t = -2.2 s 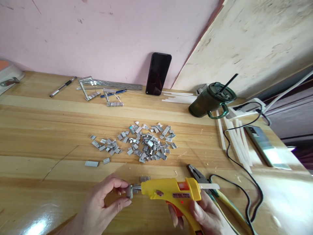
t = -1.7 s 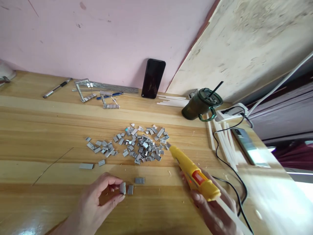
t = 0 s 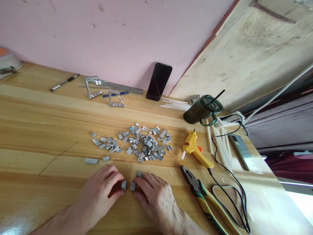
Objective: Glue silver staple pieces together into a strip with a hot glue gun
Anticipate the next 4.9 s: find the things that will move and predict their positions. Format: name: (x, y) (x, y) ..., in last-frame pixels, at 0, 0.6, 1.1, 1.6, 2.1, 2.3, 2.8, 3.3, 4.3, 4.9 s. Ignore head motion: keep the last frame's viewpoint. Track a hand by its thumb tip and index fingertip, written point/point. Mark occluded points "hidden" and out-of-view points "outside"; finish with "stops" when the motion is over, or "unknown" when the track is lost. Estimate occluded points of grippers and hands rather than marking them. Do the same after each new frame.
right hand: (138, 189)/(135, 184) (135, 189)/(133, 186) (134, 184)/(131, 185) (133, 183)/(130, 185) (134, 183)/(130, 186) (134, 183)/(131, 186) (133, 182)/(130, 186) (134, 186)/(131, 183) (134, 185)/(132, 186) (140, 178)/(138, 180)

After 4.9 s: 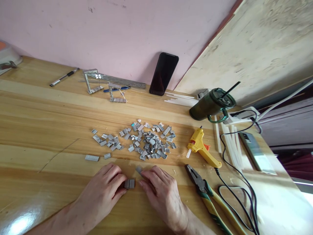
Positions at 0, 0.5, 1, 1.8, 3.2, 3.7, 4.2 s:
silver staple piece: (127, 184) (127, 184) (128, 182) (131, 193) stops
silver staple piece: (132, 183) (131, 184) (132, 182) (136, 193) stops
left hand: (121, 180)/(125, 186) (121, 180)/(126, 185) (122, 179)/(127, 182) (123, 190)/(129, 194) (125, 187)/(129, 193) (125, 189)/(131, 191) (123, 182)/(124, 184)
right hand: (142, 177)/(140, 178) (136, 181)/(134, 185) (136, 182)/(133, 184) (138, 192)/(136, 193) (137, 190)/(136, 196) (138, 192)/(136, 193) (147, 174)/(146, 177)

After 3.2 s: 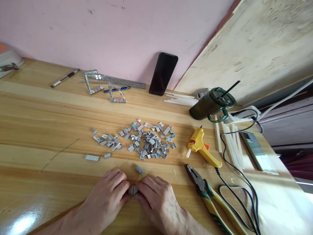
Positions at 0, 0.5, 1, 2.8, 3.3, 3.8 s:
left hand: (125, 186)/(129, 192) (125, 188)/(131, 191) (123, 182)/(124, 183) (120, 181)/(119, 181) stops
right hand: (137, 189)/(136, 195) (137, 192)/(136, 193) (147, 174)/(146, 176) unknown

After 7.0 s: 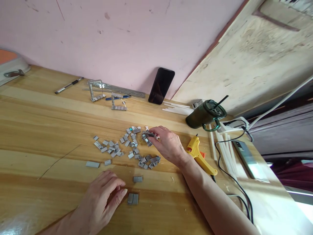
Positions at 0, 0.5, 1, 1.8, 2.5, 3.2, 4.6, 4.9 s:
silver staple piece: hidden hidden hidden (128, 167) (139, 183) (148, 181) (140, 198) (141, 198)
clump of silver staple pieces: (149, 137) (143, 136) stops
left hand: (123, 187)/(123, 190) (125, 186)/(124, 191) (124, 185)/(120, 196) (120, 185)/(121, 187) (123, 186)/(123, 196) (124, 183)/(127, 184) (121, 200)/(127, 199) (121, 200)/(127, 199)
right hand: (151, 137)/(147, 132) (140, 137)/(136, 136) (125, 144)/(124, 145) (130, 167)/(128, 168) (143, 185)/(137, 184) (153, 183)/(148, 181) (145, 200)/(143, 202) (144, 200)/(143, 202)

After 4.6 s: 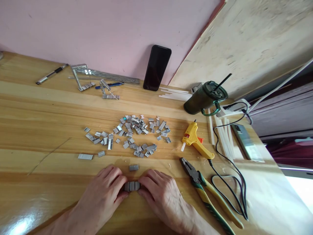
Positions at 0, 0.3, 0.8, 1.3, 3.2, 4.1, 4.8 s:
yellow hot glue gun: (194, 138) (194, 138) (194, 138) (194, 138) hidden (179, 182) (186, 160)
silver staple piece: (127, 187) (127, 187) (127, 186) (128, 186) (126, 185) (123, 178) (129, 186)
silver staple piece: (132, 187) (132, 187) (132, 186) (133, 186) (131, 186) (128, 177) (134, 187)
silver staple piece: (137, 186) (137, 186) (142, 193) stops
left hand: (119, 188)/(124, 188) (119, 188)/(124, 187) (124, 183)/(127, 187) (130, 189)/(127, 184) (126, 182)/(127, 184) (124, 180)/(123, 176) (131, 187)/(130, 183)
right hand: (141, 186)/(140, 189) (141, 187)/(139, 189) (150, 199)/(151, 196) (198, 165)/(195, 162) unknown

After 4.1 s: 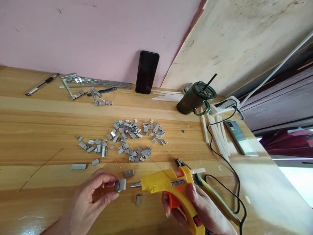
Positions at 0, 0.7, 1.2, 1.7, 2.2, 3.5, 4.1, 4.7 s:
yellow hot glue gun: (172, 185) (181, 162) (184, 152) stops
silver staple piece: (117, 186) (123, 194) stops
silver staple piece: (122, 185) (128, 194) stops
small silver staple piece: hidden hidden hidden hidden hidden (145, 154) (137, 160) (146, 171)
left hand: (118, 188)/(117, 184) (126, 195)/(126, 190) (123, 194)/(120, 184) (121, 190)/(119, 181) (123, 189)/(120, 185) (120, 187)/(120, 186) stops

